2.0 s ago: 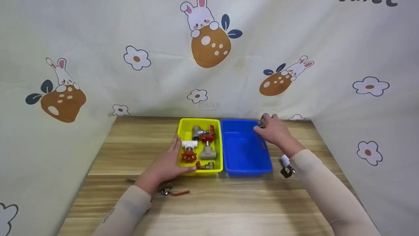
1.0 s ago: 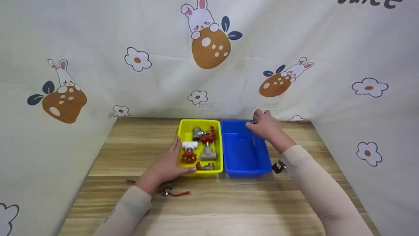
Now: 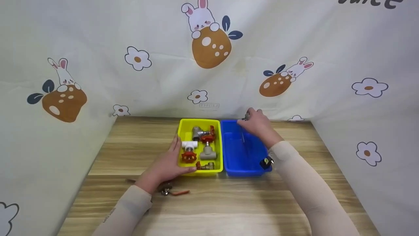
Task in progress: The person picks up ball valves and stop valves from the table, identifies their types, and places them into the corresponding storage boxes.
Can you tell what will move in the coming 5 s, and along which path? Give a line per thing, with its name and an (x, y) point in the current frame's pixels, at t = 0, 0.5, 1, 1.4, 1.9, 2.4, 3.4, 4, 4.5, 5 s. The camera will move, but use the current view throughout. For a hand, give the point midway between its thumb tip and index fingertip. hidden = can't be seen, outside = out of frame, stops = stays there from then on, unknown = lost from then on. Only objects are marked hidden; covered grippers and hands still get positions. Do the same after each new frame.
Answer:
steel ball valve with lever: (247, 117) (241, 118) (238, 120) (235, 123) hidden hidden (228, 136) (228, 136) (229, 136) (233, 135)
right hand: (240, 120) (234, 123) (231, 126) (229, 129) (227, 131) (227, 133) (227, 138) (227, 137) (228, 137) (230, 137)

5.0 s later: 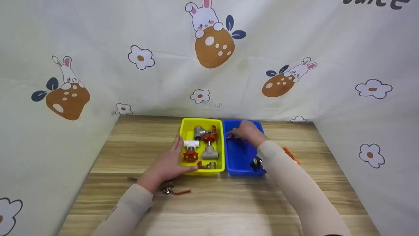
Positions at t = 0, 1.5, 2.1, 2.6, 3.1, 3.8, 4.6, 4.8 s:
right hand: (232, 136) (279, 152) (283, 165) (285, 168) (285, 167) (284, 168) (283, 167) (283, 164)

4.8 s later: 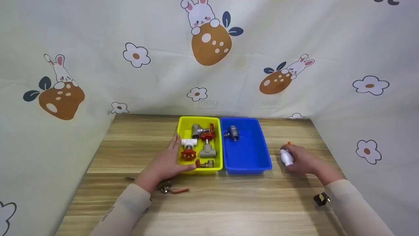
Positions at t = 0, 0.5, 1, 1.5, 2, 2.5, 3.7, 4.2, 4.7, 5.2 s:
white ball valve with orange handle: (287, 156) (286, 151) (282, 144) (275, 139) (267, 136) (256, 133) (245, 134) (244, 136) stops
right hand: (281, 162) (279, 154) (275, 148) (268, 143) (260, 140) (250, 138) (240, 137) (239, 140) (240, 143) (240, 144)

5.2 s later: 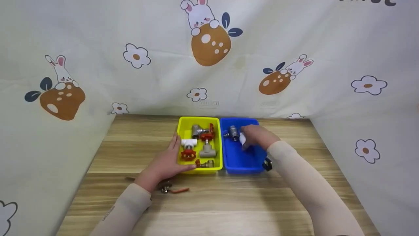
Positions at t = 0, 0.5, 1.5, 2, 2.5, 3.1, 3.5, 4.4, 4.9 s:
left hand: (185, 153) (185, 152) (185, 152) (185, 153) (185, 153) (186, 152) (185, 152) (185, 152) (177, 152)
right hand: (240, 144) (241, 146) (241, 144) (246, 141) (256, 148) (254, 152) stops

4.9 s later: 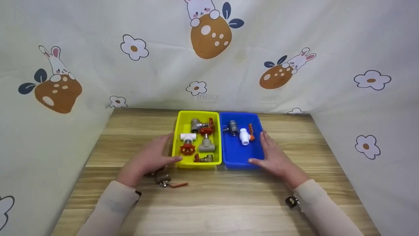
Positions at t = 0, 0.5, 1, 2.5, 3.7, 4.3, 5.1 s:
steel ball valve with long lever: (156, 171) (158, 160) (157, 163) (161, 162) (162, 153) (172, 149) (201, 144)
left hand: (175, 146) (164, 160) (160, 166) (162, 166) (165, 157) (174, 153) (203, 149)

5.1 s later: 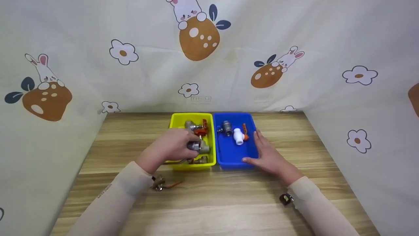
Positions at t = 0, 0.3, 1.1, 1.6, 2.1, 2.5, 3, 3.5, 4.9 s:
steel ball valve with long lever: (194, 146) (206, 142) (235, 135) (245, 135) (249, 136) (249, 138) (250, 140) (251, 143) (249, 150)
left hand: (196, 150) (209, 146) (237, 140) (246, 140) (249, 141) (250, 142) (250, 144) (251, 147) (250, 149)

